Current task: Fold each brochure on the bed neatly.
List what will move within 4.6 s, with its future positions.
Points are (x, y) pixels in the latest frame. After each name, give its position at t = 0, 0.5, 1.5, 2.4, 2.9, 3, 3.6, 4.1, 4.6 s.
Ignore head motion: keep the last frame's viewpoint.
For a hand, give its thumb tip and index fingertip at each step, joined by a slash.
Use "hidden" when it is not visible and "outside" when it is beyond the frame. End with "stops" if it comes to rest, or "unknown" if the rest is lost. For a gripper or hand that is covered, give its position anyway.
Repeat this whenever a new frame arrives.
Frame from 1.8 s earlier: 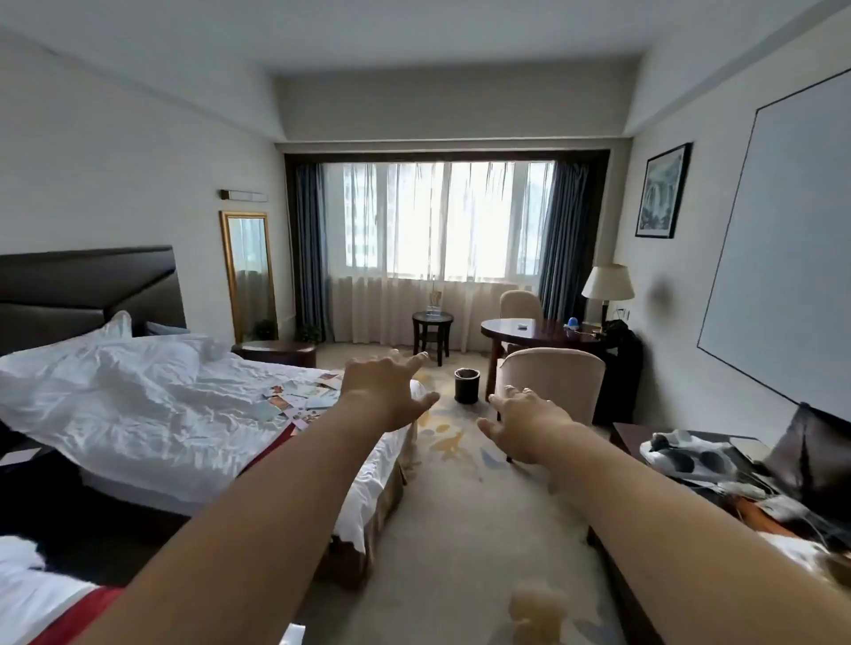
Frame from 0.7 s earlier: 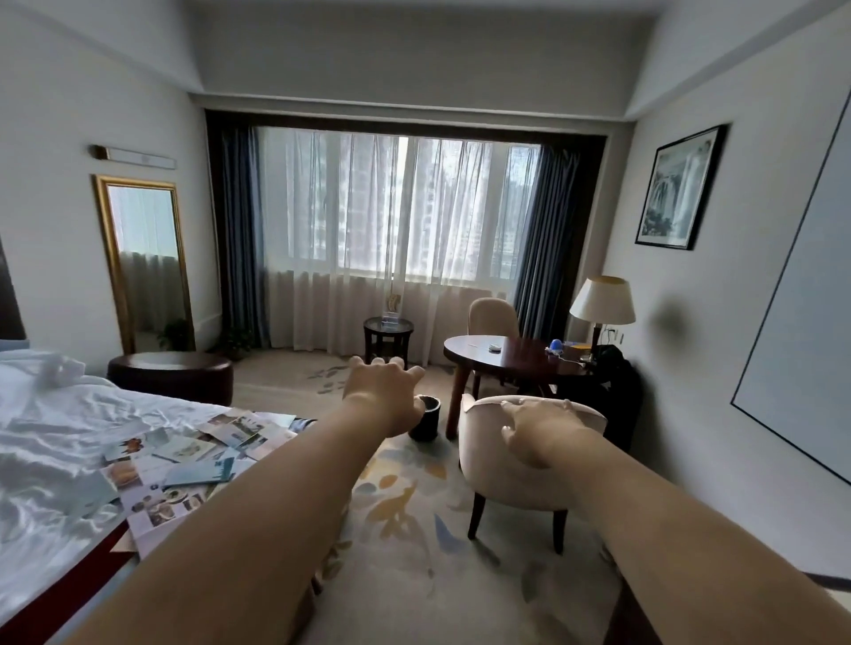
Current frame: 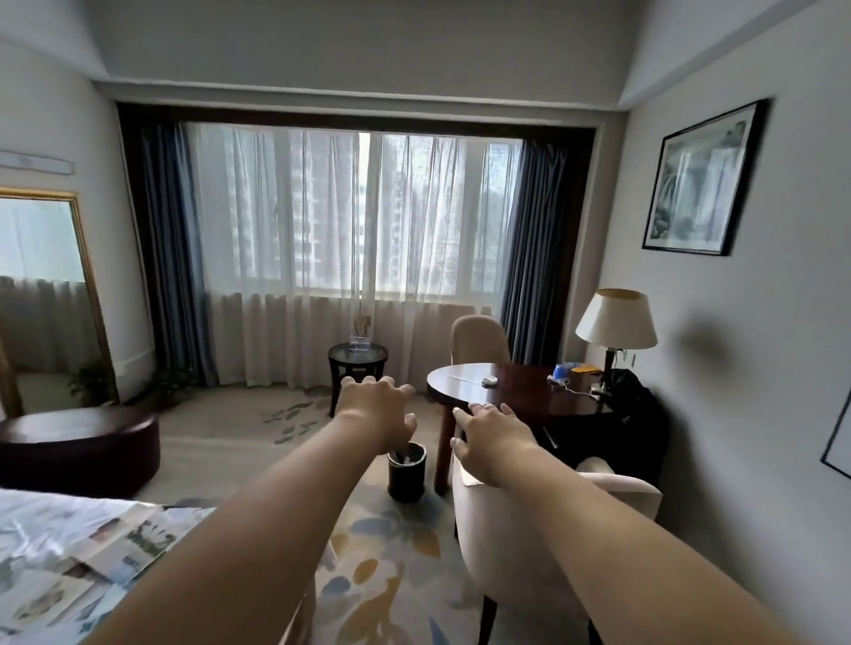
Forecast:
pink brochure with red monument cover: (133, 543) (133, 543) (133, 543) (133, 543) (133, 543) (133, 543) (139, 549) outside outside
left hand: (415, 414)/(406, 390) (329, 354)/(317, 345) outside (91, 631)/(64, 640) (155, 597)/(143, 608) (163, 596)/(150, 611) (147, 616)/(147, 615) outside outside
right hand: (454, 435)/(457, 403) (357, 358)/(355, 347) (3, 534)/outside (114, 612)/(95, 616) (179, 586)/(167, 587) (194, 584)/(173, 586) (192, 600)/(164, 607) outside outside

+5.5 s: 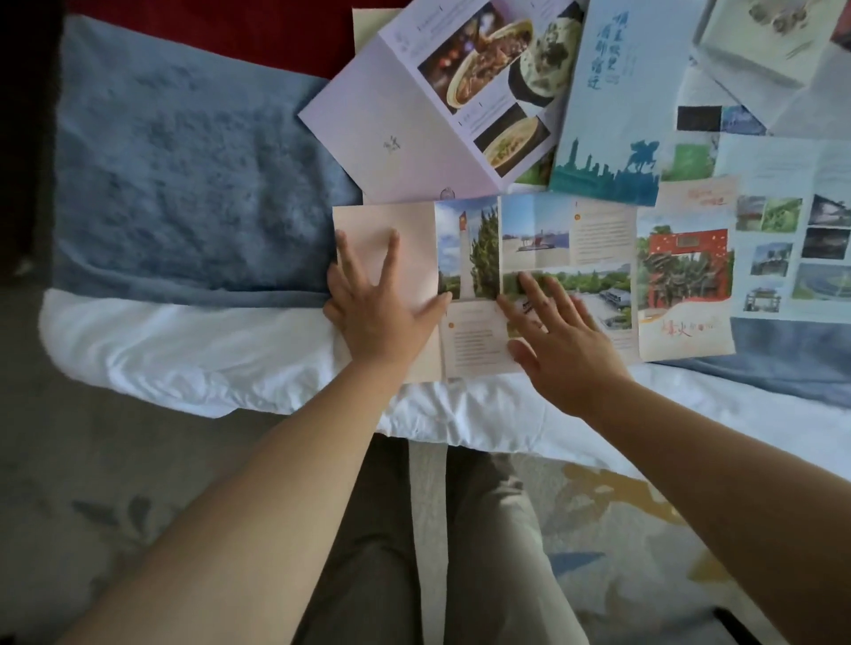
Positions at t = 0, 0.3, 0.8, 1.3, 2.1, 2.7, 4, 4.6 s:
pink brochure with red monument cover: (535, 282) (433, 265) (407, 264) (410, 261) (440, 262) (504, 291) (514, 300) (560, 318)
left hand: (448, 297)/(392, 235) (330, 282)/(270, 224) (296, 280)/(218, 234) (301, 282)/(235, 246) (343, 287)/(259, 221) (492, 293)/(442, 187) (539, 287)/(504, 240) (547, 300)/(572, 275)
right hand: (514, 339)/(508, 291) (429, 332)/(424, 283) (399, 333)/(393, 285) (392, 289)/(399, 231) (419, 293)/(423, 238) (543, 323)/(570, 268) (584, 289)/(617, 225) (551, 314)/(585, 244)

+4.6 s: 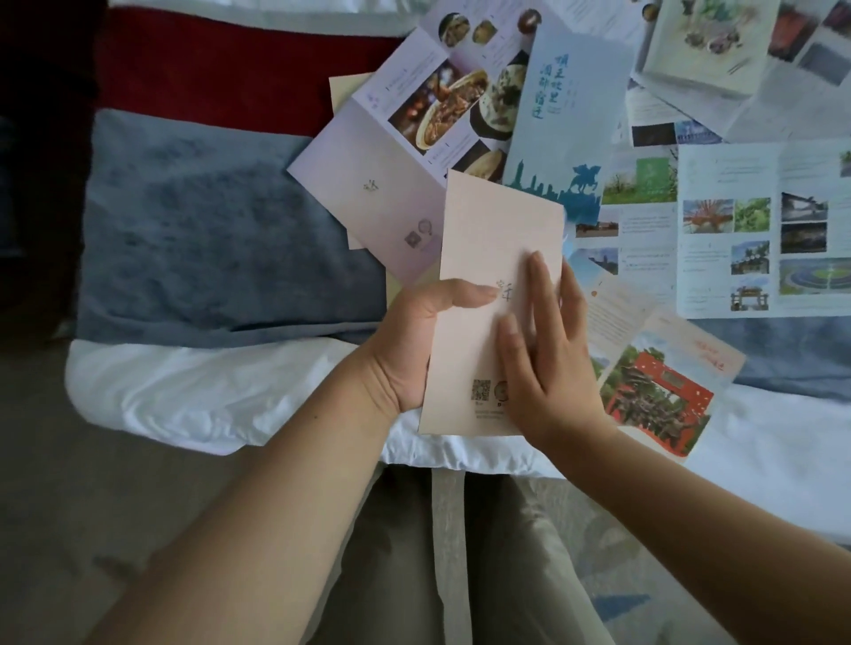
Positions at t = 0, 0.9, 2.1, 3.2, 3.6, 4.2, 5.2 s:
pink brochure with red monument cover: (545, 332) (534, 333) (425, 323) (282, 264) (268, 286) (200, 262) (214, 256)
left hand: (498, 304)/(531, 283) (511, 338)/(514, 290) (428, 357)/(386, 293) (266, 317)/(244, 252) (264, 331)/(260, 296) (192, 299)/(176, 259) (202, 266)/(194, 232)
right hand: (509, 319)/(537, 253) (512, 361)/(520, 301) (446, 325)/(473, 282) (278, 311)/(294, 256) (278, 337)/(277, 291) (208, 310)/(210, 260) (220, 278)/(227, 230)

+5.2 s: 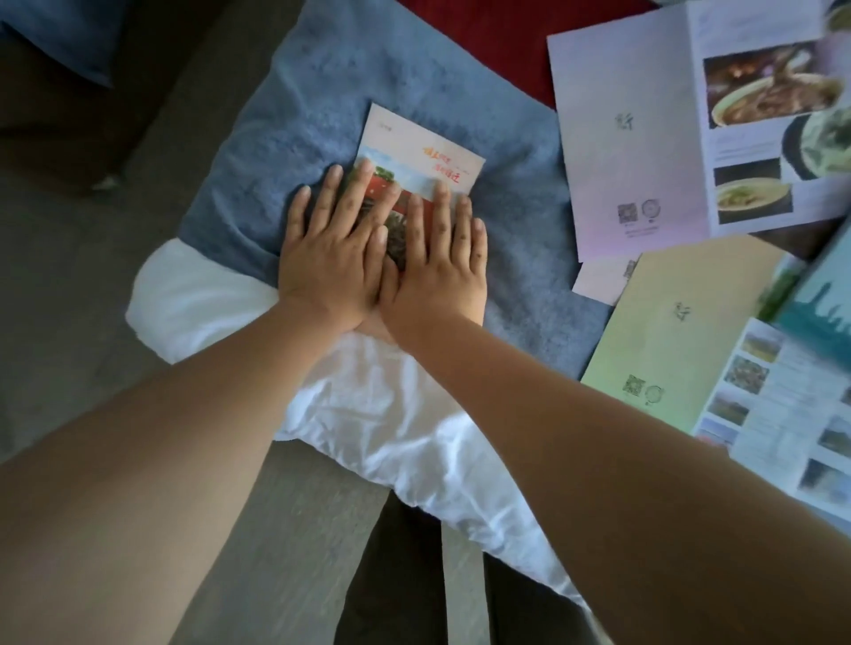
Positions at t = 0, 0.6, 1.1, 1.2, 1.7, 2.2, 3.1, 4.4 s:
yellow-green brochure with blossom cover: (745, 372) (745, 372) (745, 372) (745, 372) (745, 372) (745, 372) (667, 351) (714, 393)
blue booklet with teal skyline: (822, 306) (822, 306) outside outside outside stops
left hand: (377, 225)/(385, 177) (620, 277)/(640, 203) (808, 320)/(836, 254) (821, 291)/(848, 223) (793, 229)/(798, 158) (713, 390)/(708, 297) (587, 319)/(543, 216) (740, 432)/(751, 351)
right hand: (391, 249)/(425, 193) (687, 322)/(744, 274) (817, 383)/outside outside outside (756, 374)/(820, 339) (643, 380)/(690, 325) (782, 495)/(805, 442)

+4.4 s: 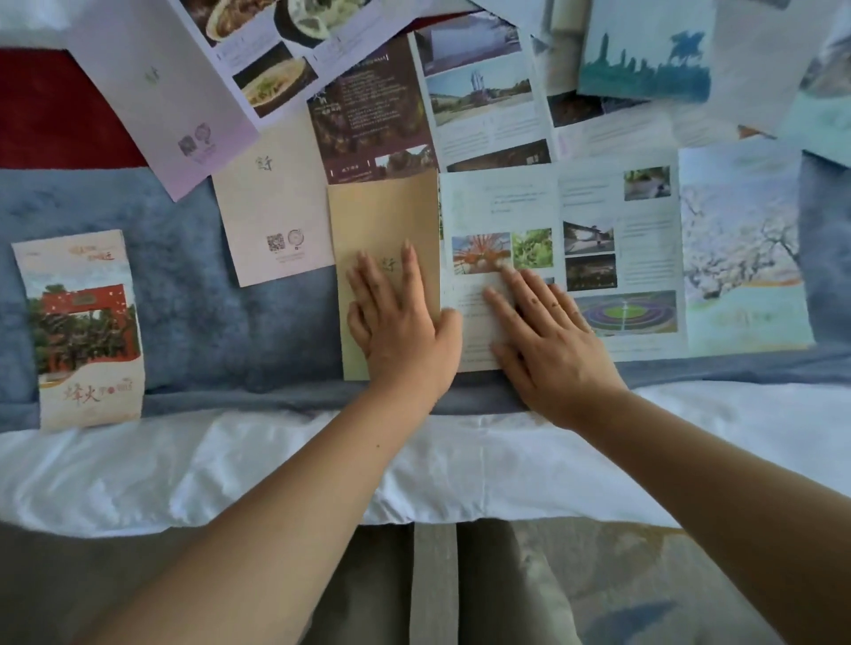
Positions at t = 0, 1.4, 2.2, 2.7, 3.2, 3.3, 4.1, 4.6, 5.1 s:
yellow-green brochure with blossom cover: (565, 262) (389, 267) (403, 263) (442, 260) (447, 266) (447, 264) (448, 261) (323, 226) (294, 271)
left hand: (442, 309)/(400, 245) (277, 320)/(200, 265) (253, 317)/(194, 248) (391, 321)/(352, 237) (454, 295)/(419, 240) (456, 293)/(417, 240) (447, 291)/(409, 232) (268, 289)/(237, 223) (229, 332)/(220, 269)
right hand: (503, 338)/(498, 284) (380, 336)/(388, 280) (376, 330)/(375, 275) (462, 336)/(485, 267) (486, 340)/(509, 275) (486, 339)/(509, 275) (441, 299)/(456, 245) (298, 299)/(293, 238) (261, 340)/(254, 268)

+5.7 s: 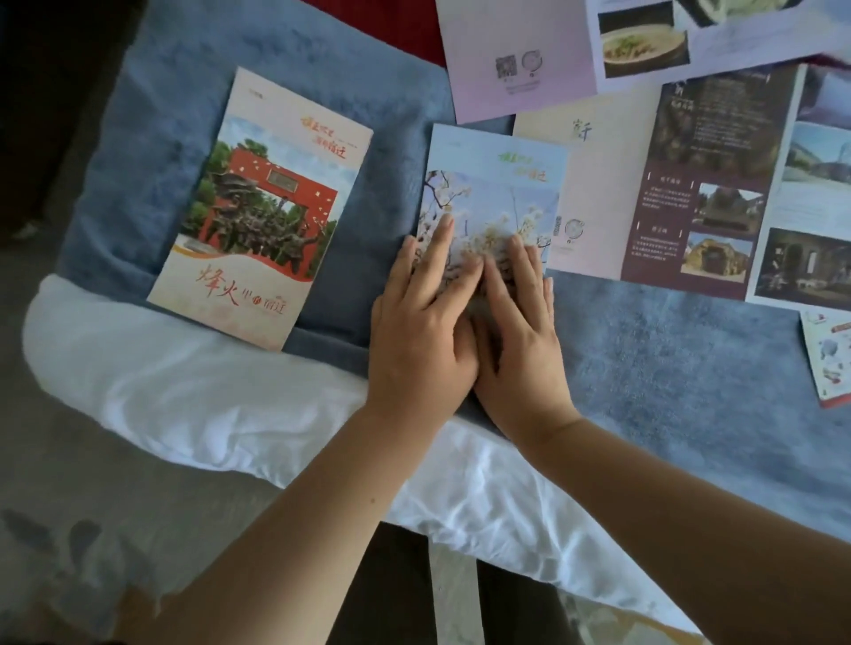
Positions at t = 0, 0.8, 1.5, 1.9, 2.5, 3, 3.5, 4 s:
yellow-green brochure with blossom cover: (485, 237) (256, 210) (278, 212) (288, 206) (287, 180) stops
long purple food brochure: (625, 40) (625, 40) (625, 40) (625, 40) (625, 40) outside outside outside
left hand: (453, 305)/(475, 259) (220, 266)/(250, 231) (258, 254)/(251, 194) (270, 254)/(259, 194) (410, 224)/(394, 153) (716, 93)/(736, 13) (736, 145)/(711, 78) (654, 197)/(638, 112)
right hand: (478, 314)/(491, 258) (270, 311)/(267, 235) (274, 290)/(290, 181) (277, 260)/(296, 183) (422, 238)/(439, 149) (708, 197)/(741, 133) (762, 227)/(800, 164) (773, 236)/(807, 181)

